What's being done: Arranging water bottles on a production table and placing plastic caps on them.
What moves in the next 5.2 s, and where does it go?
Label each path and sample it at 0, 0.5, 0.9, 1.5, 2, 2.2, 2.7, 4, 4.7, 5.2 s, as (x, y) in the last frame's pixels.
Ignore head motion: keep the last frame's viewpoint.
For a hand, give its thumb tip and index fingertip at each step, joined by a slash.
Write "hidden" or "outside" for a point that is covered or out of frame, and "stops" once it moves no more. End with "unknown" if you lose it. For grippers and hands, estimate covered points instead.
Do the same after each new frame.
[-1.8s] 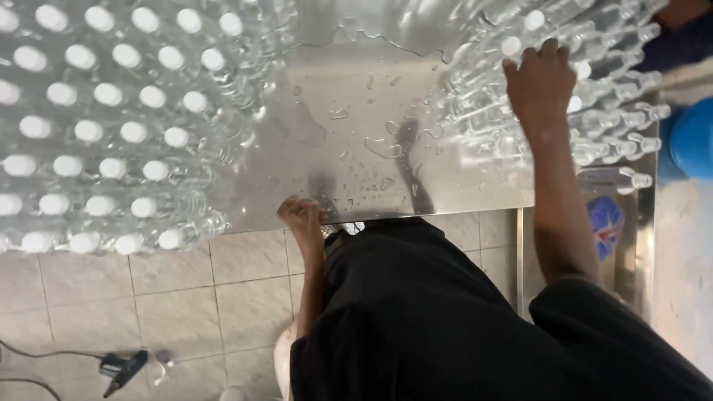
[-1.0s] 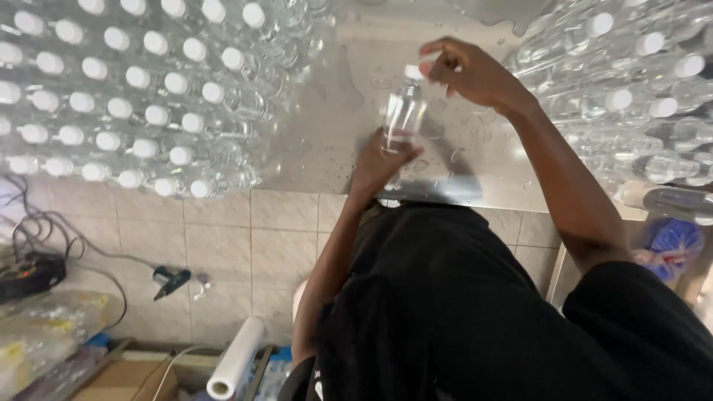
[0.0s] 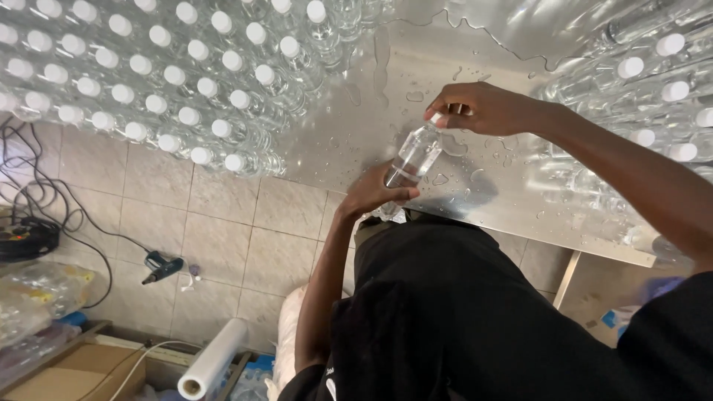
clear water bottle with white cap: (414, 159) (405, 211) (368, 157) (274, 143) stops
clear water bottle with white cap: hidden hidden hidden hidden (607, 79) (586, 83) (450, 126) (399, 199) (384, 155) (300, 123)
left hand: (419, 193)/(413, 173) (398, 238)/(406, 241) (378, 178)/(354, 150) (295, 174)/(293, 161) (379, 166)/(387, 159) (408, 165)/(426, 162) (453, 170)/(437, 132) (403, 228)/(423, 190) (385, 167)/(373, 141) (323, 139)/(323, 132)
right hand: (434, 123)/(434, 118) (447, 153)/(461, 169) (372, 127)/(383, 125) (279, 147)/(273, 113) (597, 67)/(638, 63) (591, 58)/(620, 45) (467, 94)/(467, 92) (445, 166)/(447, 139) (411, 120)/(417, 137) (273, 117)/(280, 97)

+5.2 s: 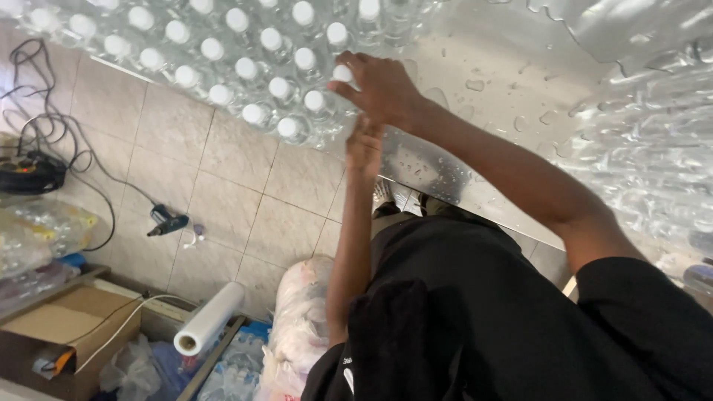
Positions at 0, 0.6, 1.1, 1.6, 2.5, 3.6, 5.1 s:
clear water bottle with white cap: hidden outside (679, 111) (501, 126) (477, 185) (382, 73) (384, 65)
left hand: (365, 116)/(367, 108) (420, 151)/(423, 139) (528, 169)/(522, 122) (491, 143)/(478, 132) (457, 214)/(481, 190) (392, 97)/(388, 82) (469, 138)/(454, 125)
right hand: (329, 85)/(337, 64) outside (641, 115)/(657, 106) (557, 90)/(551, 71) (510, 159)/(520, 135) (356, 60)/(366, 35) (519, 102)/(521, 89)

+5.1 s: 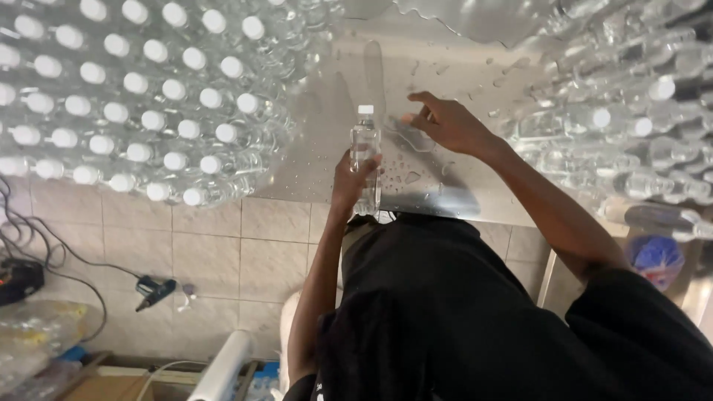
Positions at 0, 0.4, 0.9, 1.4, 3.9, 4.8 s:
clear water bottle: (365, 158) (356, 160) (355, 149) (327, 178) (396, 100) (403, 99)
white plastic bottle cap: (365, 109) (350, 113) (303, 64) (311, 63) (484, 186) (484, 186)
left hand: (378, 156)/(367, 144) (367, 154)/(363, 148) (380, 172)/(357, 145) (358, 189)/(320, 164) (411, 117)/(401, 81) (413, 117)/(400, 77)
right hand: (408, 114)/(411, 99) (387, 132)/(385, 117) (378, 98)/(375, 89) (320, 85)/(301, 66) unknown

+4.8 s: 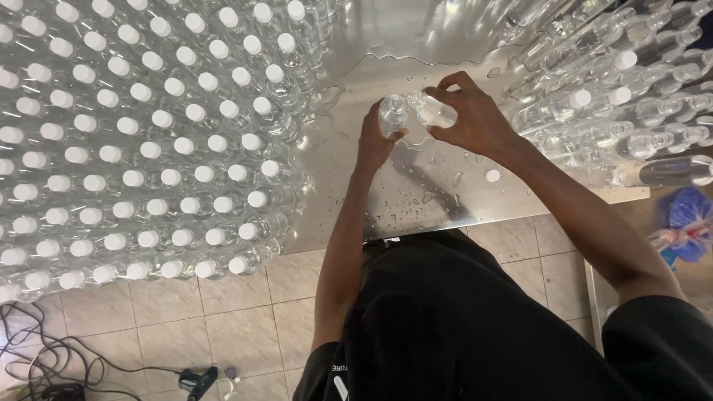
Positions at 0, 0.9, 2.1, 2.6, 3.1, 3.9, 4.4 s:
clear water bottle: (392, 116) (392, 115) (378, 121) stops
uncapped clear water bottle: (435, 111) (439, 101) (426, 74) stops
uncapped clear water bottle: hidden hidden hidden (479, 39) (479, 39) (467, 36) (463, 16)
right hand: (431, 131)/(425, 93) (428, 114)/(436, 75) unknown

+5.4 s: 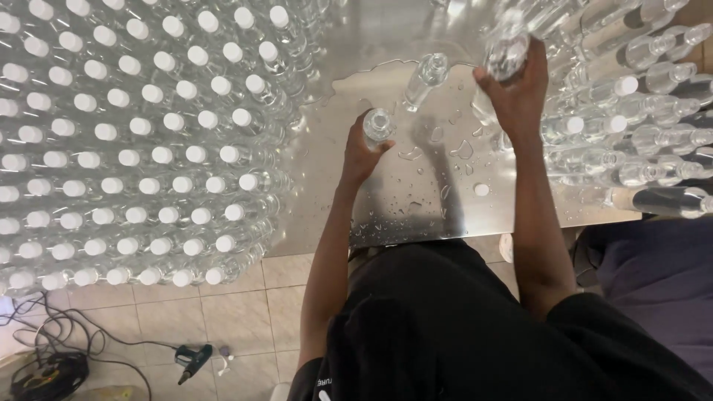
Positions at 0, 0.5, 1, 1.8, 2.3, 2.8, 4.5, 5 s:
clear water bottle: (378, 127) (382, 126) (381, 125) (379, 128) (368, 128) (368, 130) (352, 149) (351, 150)
uncapped clear water bottle: (500, 69) (437, 137) (432, 134) (457, 117) (467, 118) (465, 108) hidden hidden
left hand: (394, 141)/(374, 111) (395, 145)/(375, 110) (395, 140)/(374, 107) (399, 142)/(372, 108) (386, 145)/(365, 112) (386, 146)/(365, 113) (374, 160)/(347, 134) (375, 160)/(344, 136)
right hand: (474, 71)/(513, 36) (430, 156)/(442, 113) (428, 156)/(439, 114) (432, 138)/(467, 95) (447, 119)/(484, 98) (447, 104)/(484, 89) unknown

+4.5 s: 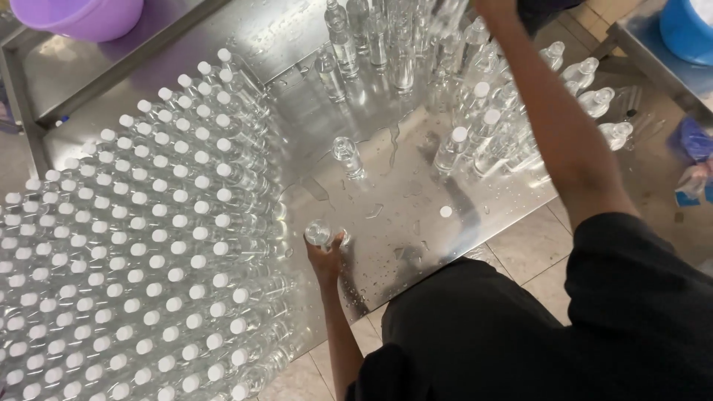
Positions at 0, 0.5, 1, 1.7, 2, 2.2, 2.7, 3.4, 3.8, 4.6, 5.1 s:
uncapped clear water bottle: hidden hidden hidden (456, 48) (454, 53) (446, 56) (450, 50) (443, 61) (440, 65) (405, 83) hidden

